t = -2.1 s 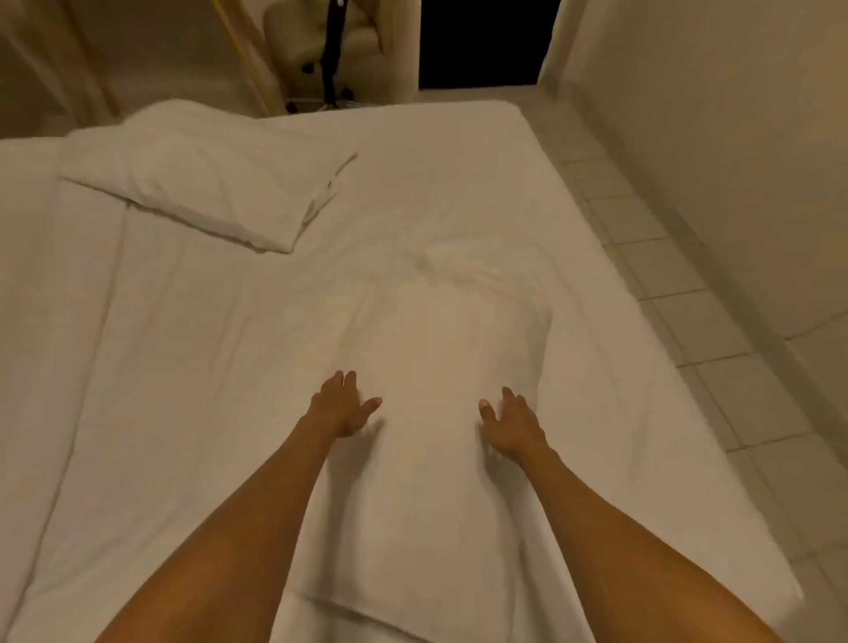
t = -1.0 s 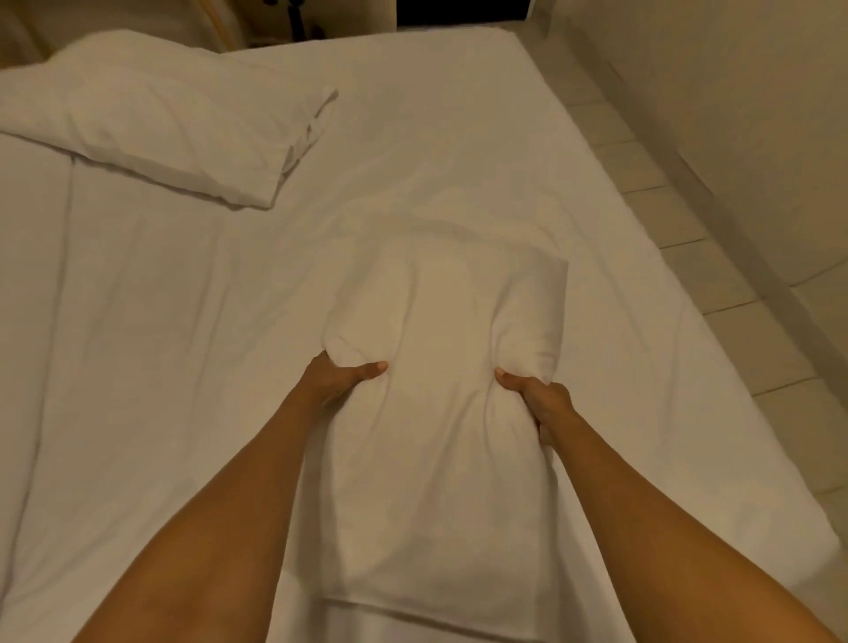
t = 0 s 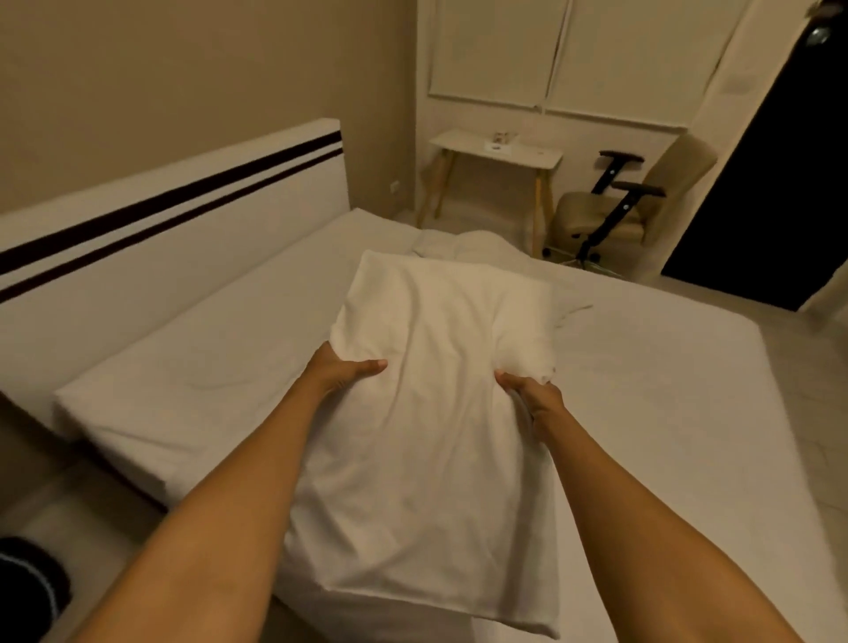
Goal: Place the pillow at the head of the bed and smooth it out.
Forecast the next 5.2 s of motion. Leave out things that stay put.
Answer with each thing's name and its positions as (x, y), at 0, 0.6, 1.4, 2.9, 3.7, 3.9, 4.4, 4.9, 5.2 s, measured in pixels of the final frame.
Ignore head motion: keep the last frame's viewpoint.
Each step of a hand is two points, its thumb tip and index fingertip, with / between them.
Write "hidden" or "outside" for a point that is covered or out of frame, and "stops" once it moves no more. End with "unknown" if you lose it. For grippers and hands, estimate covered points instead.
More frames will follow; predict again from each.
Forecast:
white pillow: (435, 418) (179, 387) (128, 323) (184, 327) stops
left hand: (389, 361)/(363, 339) (123, 327)/(111, 308) (85, 285)/(76, 280) (159, 312)/(159, 303) (153, 298)/(140, 296) (166, 308)/(153, 305) (154, 316)/(136, 319) (172, 298)/(162, 306) (176, 334)/(158, 339)
right hand: (493, 371)/(524, 377) (240, 332)/(290, 339) (177, 276)/(219, 286) (208, 329)/(236, 336) (205, 301)/(216, 289) (188, 289)/(191, 278) (207, 288)/(210, 283) (195, 280)/(194, 274) (217, 301)/(213, 294)

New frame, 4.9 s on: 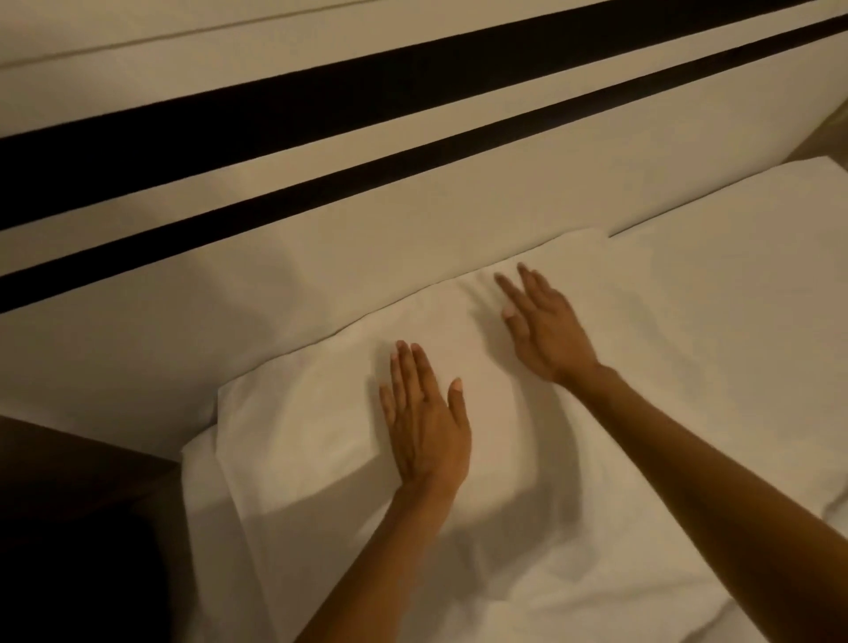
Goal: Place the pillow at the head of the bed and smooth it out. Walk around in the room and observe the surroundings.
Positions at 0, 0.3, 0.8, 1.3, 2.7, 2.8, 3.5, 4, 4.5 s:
left hand: (453, 373)/(412, 352) (420, 445)/(377, 418) (457, 468)/(409, 433) (424, 563)/(374, 506) (352, 376)/(311, 340) (365, 365)/(322, 319) unknown
right hand: (508, 308)/(502, 276) (524, 367)/(517, 334) (610, 389)/(613, 346) (618, 425)/(620, 388) (614, 298)/(629, 273) (629, 316)/(647, 286) unknown

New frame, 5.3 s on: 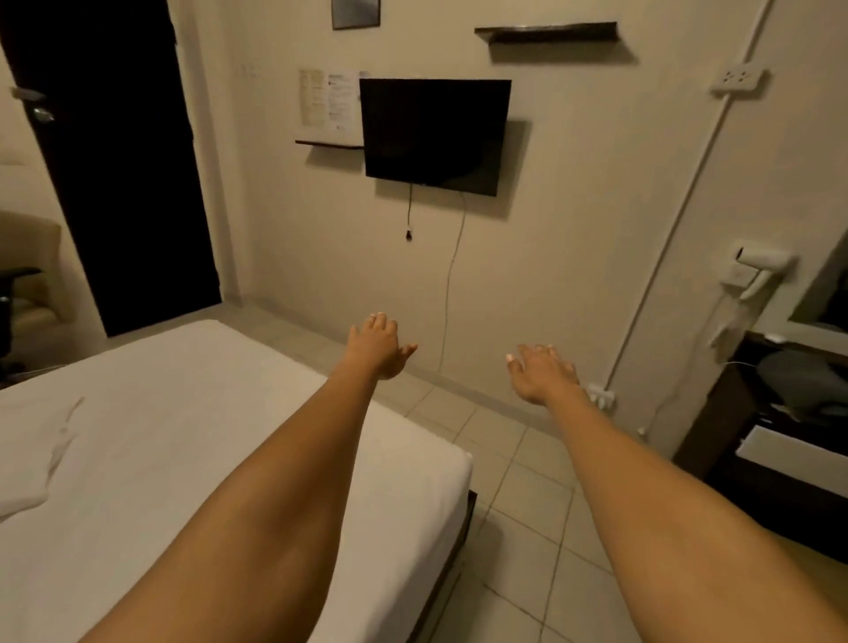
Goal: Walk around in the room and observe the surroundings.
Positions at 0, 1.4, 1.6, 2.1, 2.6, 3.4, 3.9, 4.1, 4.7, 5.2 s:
left hand: (413, 343)/(390, 318) (559, 271)/(541, 259) (549, 258)/(532, 247) (510, 244)/(493, 235) (454, 233)/(436, 227) (364, 215)/(346, 208) (318, 204)/(301, 198) (297, 202)/(280, 196) (242, 196)/(225, 191) (204, 191)/(187, 186)
right hand: (509, 357)/(522, 345) (604, 275)/(608, 270) (593, 261)/(598, 257) (542, 242)/(542, 239) (485, 226)/(482, 223) (385, 207)/(381, 206) (333, 199)/(327, 198) (312, 197)/(307, 194) (258, 190)/(255, 188) (220, 186)/(217, 185)

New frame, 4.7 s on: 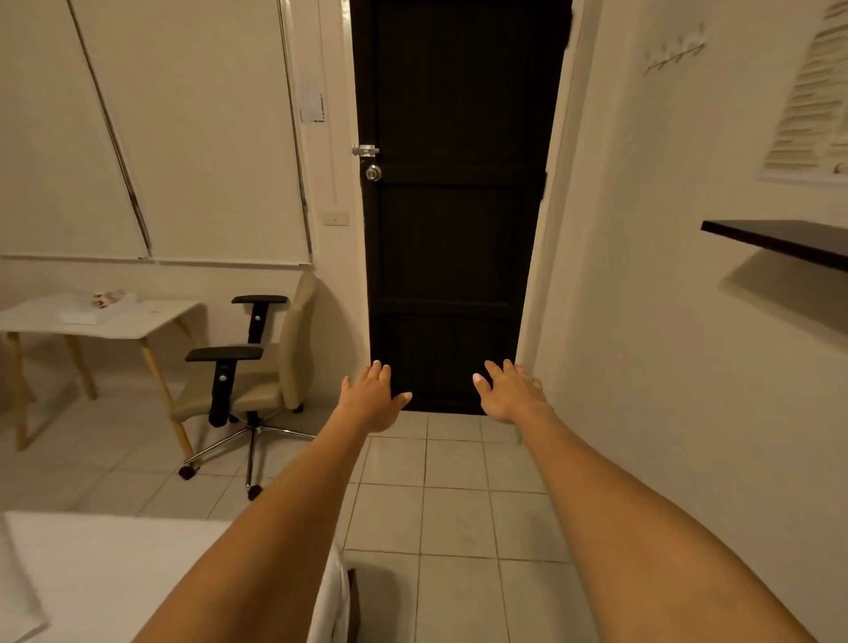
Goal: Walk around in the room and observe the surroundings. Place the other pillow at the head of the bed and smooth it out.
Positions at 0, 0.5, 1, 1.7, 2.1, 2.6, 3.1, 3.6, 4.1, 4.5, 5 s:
white pillow: (13, 597) (13, 597) (13, 597) (13, 597) (13, 597) (13, 597) (13, 597) (13, 597) (13, 597) (13, 597) outside
left hand: (408, 392)/(387, 360) (407, 325)/(389, 306) (332, 296)/(311, 286) (233, 286)/(206, 282) (171, 307)/(136, 308) (54, 342)/(10, 349) outside outside outside outside outside
right hand: (477, 377)/(489, 359) (457, 314)/(463, 305) (380, 282)/(383, 277) (268, 266)/(266, 263) (200, 276)/(194, 277) (104, 307)/(98, 307) outside outside outside outside outside

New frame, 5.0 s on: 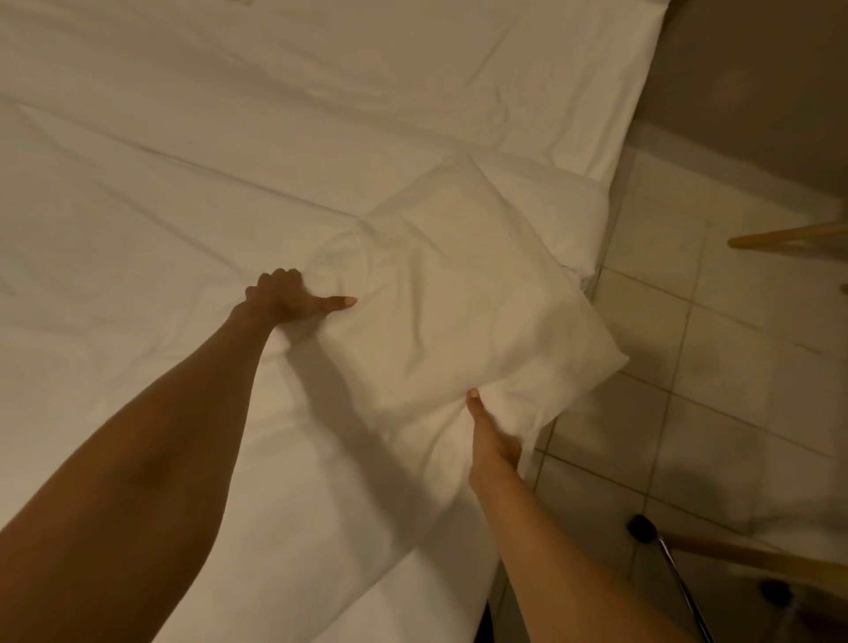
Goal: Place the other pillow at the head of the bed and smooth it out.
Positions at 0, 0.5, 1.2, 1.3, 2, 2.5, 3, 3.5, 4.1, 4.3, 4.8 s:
white pillow: (378, 384) (377, 394) (447, 263) (478, 242) (640, 48) outside outside outside (448, 35) stops
left hand: (356, 301)/(299, 283) (351, 300)/(299, 264) (303, 156)/(232, 161) (322, 127)/(244, 142) outside outside outside outside outside/(391, 44) outside/(392, 46) outside
right hand: (469, 392)/(492, 433) (468, 386)/(481, 418) (682, 53)/(707, 114) outside/(771, 34) outside outside outside outside outside outside outside

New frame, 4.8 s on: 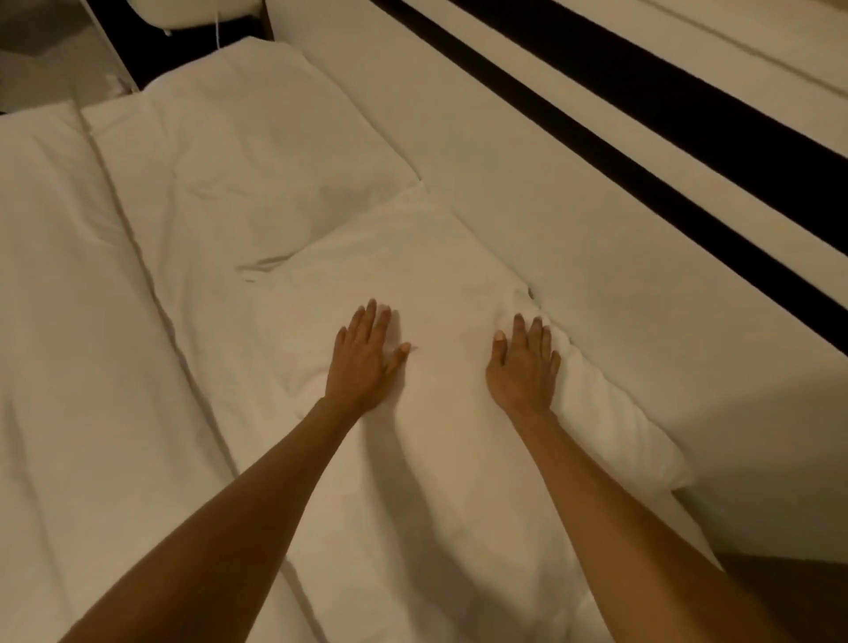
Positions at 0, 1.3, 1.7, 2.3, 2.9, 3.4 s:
left hand: (406, 340)/(381, 303) (378, 260)/(373, 235) (466, 328)/(480, 299) (342, 287)/(342, 258) (340, 372)/(363, 336) (314, 296)/(315, 267)
right hand: (503, 336)/(521, 316) (603, 465)/(644, 460) (458, 383)/(492, 356) (487, 485)/(530, 467) (374, 454)/(410, 434) (447, 526)/(491, 517)

